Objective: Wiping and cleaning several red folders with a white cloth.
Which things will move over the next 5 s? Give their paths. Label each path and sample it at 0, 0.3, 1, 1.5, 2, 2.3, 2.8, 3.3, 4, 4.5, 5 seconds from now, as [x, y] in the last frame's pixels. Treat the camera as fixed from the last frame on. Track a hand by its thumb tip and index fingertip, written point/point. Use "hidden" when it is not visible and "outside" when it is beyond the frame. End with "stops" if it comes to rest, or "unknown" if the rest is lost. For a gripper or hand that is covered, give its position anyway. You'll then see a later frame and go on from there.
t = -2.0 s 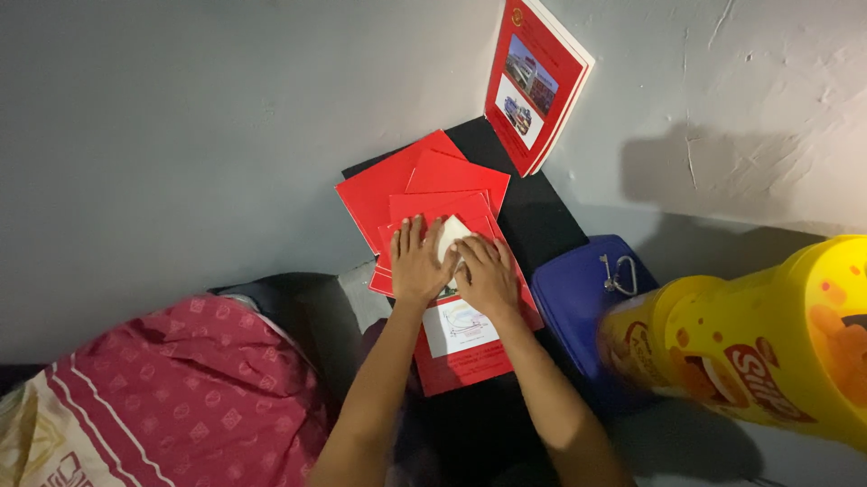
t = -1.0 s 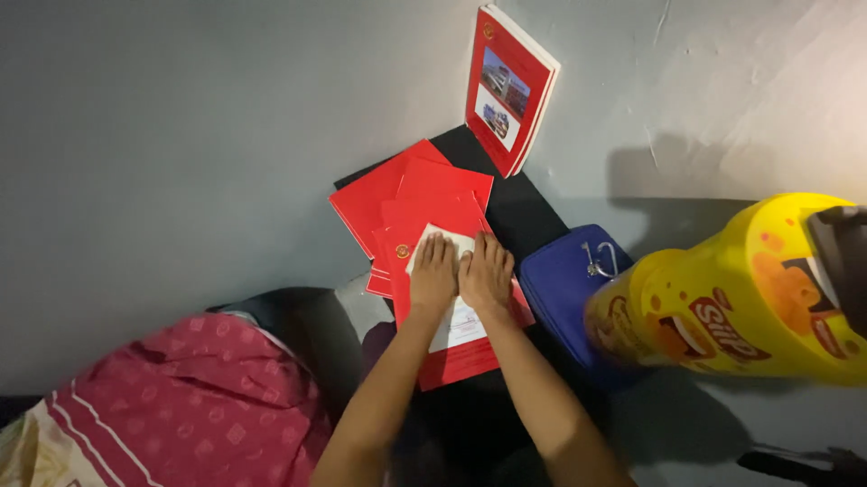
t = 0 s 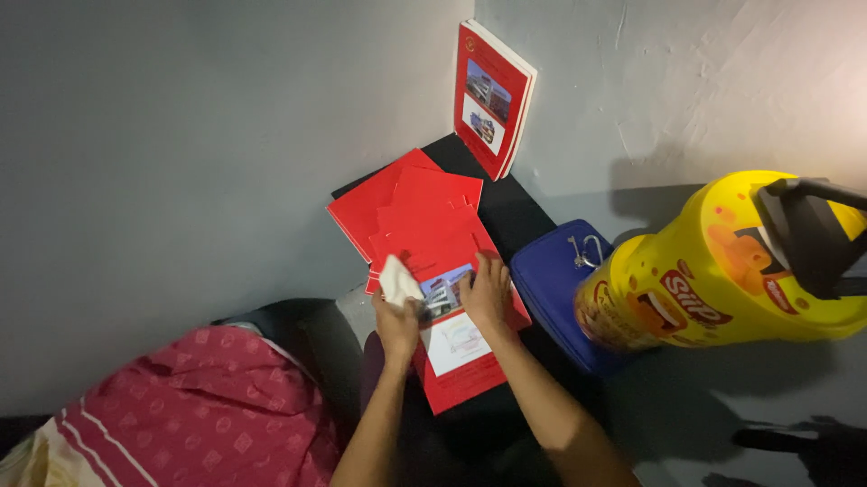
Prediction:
white cloth: [400, 283] [388, 283] [412, 297] [472, 288] [488, 321] [494, 315] [512, 314] [507, 317] [449, 324] [445, 340] [435, 339]
red book with building photo and diagram on cover: [450, 318] [452, 323] [497, 323] [508, 323] [518, 320] [519, 320] [523, 324] [518, 322] [497, 329] [499, 336] [487, 337]
left hand: [411, 298]/[380, 286] [399, 291]/[395, 285] [432, 305]/[436, 300] [461, 311]/[449, 278] [477, 325]/[472, 303] [488, 326]/[477, 293] [505, 322]/[481, 309] [498, 324]/[477, 308] [443, 326]/[439, 320] [436, 338]/[447, 335] [428, 335]/[416, 313]
right hand: [465, 273]/[479, 252] [472, 271]/[484, 250] [540, 302]/[537, 281] [545, 313]/[541, 294] [542, 317]/[540, 301] [543, 315]/[539, 297] [548, 319]/[543, 305] [555, 322]/[552, 306] [555, 317]/[550, 326] [545, 334]/[538, 321] [540, 335]/[532, 319]

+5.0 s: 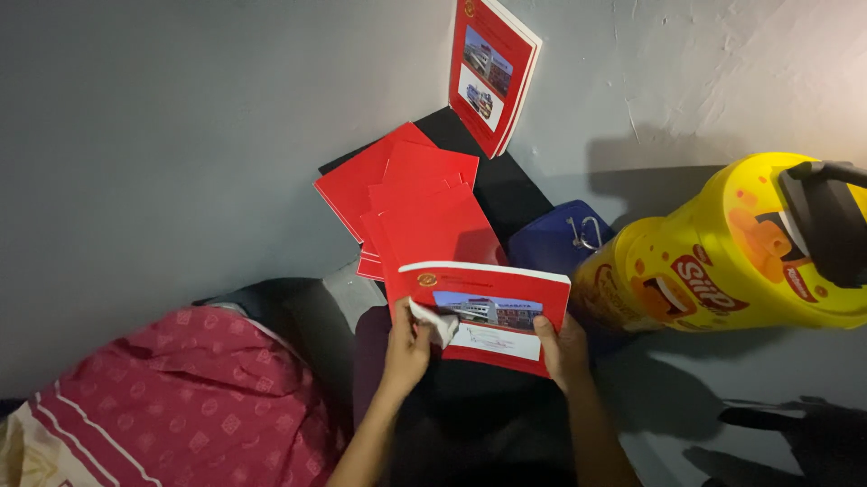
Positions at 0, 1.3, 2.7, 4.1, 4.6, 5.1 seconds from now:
white cloth: [433, 322] [421, 317] [403, 336] [455, 350] [468, 347] [463, 358]
red book with building photo and diagram on cover: [489, 321] [488, 330] [477, 285] [495, 271] [507, 270] [489, 275]
left hand: [426, 318]/[414, 296] [419, 304]/[430, 300] [404, 315]/[420, 308] [437, 330]/[445, 308] [455, 326]/[454, 306] [451, 339]/[451, 321]
right hand: [540, 318]/[532, 302] [542, 321]/[541, 302] [524, 313]/[512, 297] [523, 290]/[521, 268] [537, 286]/[536, 265] [520, 289]/[522, 267]

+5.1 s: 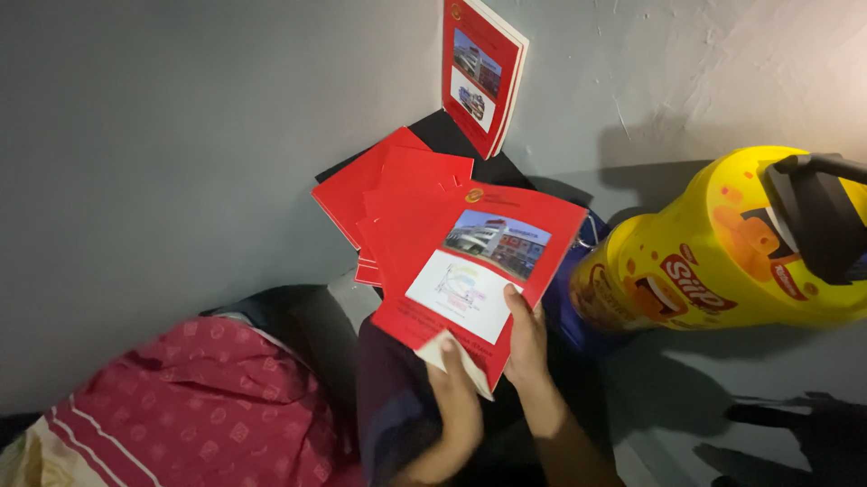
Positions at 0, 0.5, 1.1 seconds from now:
white cloth: [457, 361] [486, 376] [395, 325]
left hand: [443, 343]/[444, 324] [477, 358]/[478, 334] [382, 306]/[403, 294]

